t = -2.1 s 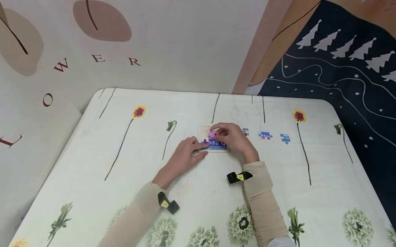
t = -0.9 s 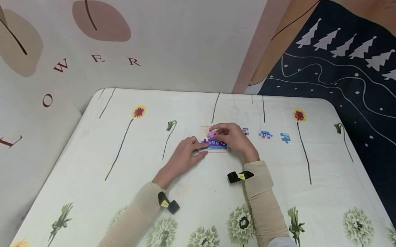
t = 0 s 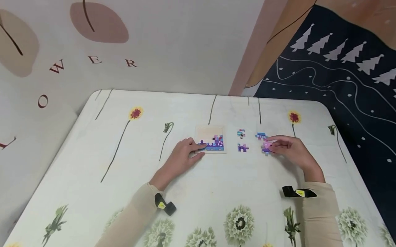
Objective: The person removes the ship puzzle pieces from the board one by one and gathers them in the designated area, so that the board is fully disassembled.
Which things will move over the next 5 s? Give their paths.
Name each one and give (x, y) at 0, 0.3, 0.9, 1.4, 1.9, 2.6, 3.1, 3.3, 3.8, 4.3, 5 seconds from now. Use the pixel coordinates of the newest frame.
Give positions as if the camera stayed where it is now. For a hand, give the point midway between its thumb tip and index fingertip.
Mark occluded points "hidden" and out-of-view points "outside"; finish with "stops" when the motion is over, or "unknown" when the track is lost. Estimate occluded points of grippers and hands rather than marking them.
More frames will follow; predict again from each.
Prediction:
right hand: (263, 145) (261, 145) (262, 147) (262, 149) (260, 143) (207, 142) (208, 140) stops

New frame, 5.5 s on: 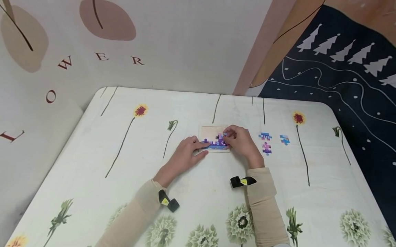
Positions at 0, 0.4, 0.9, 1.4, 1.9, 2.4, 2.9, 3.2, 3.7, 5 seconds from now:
purple and pink puzzle piece: (222, 137) (222, 137) (221, 135) (257, 145) (289, 153) stops
right hand: (218, 136) (218, 137) (219, 134) (257, 142) (289, 150) (286, 149) (285, 149) (284, 149) (227, 130) (202, 136)

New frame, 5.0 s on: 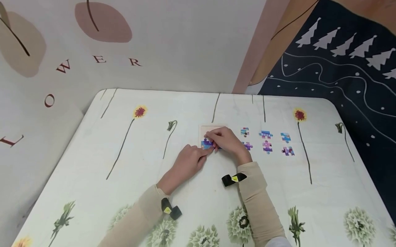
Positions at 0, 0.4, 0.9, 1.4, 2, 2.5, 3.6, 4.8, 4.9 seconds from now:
blue corner puzzle piece: (206, 144) (206, 144) (206, 143) (206, 143) (206, 143) (205, 143) (205, 142) (249, 159) (249, 159)
right hand: (201, 136) (201, 139) (200, 136) (200, 136) (201, 138) (201, 139) (199, 138) (244, 155) (245, 156)

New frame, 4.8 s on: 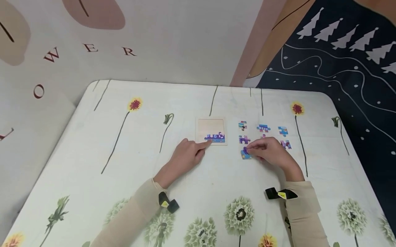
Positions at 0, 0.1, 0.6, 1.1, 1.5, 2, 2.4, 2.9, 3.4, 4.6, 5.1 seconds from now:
right hand: (242, 150) (243, 150) (243, 152) (243, 153) (244, 150) (211, 130) (209, 132) (206, 137) stops

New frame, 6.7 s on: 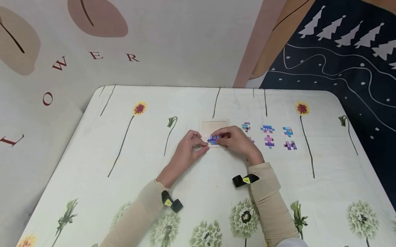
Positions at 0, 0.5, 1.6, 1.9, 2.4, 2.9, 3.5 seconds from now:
blue and purple edge puzzle piece: (213, 140) (213, 139) (272, 157) stops
right hand: (208, 138) (209, 137) (270, 154) stops

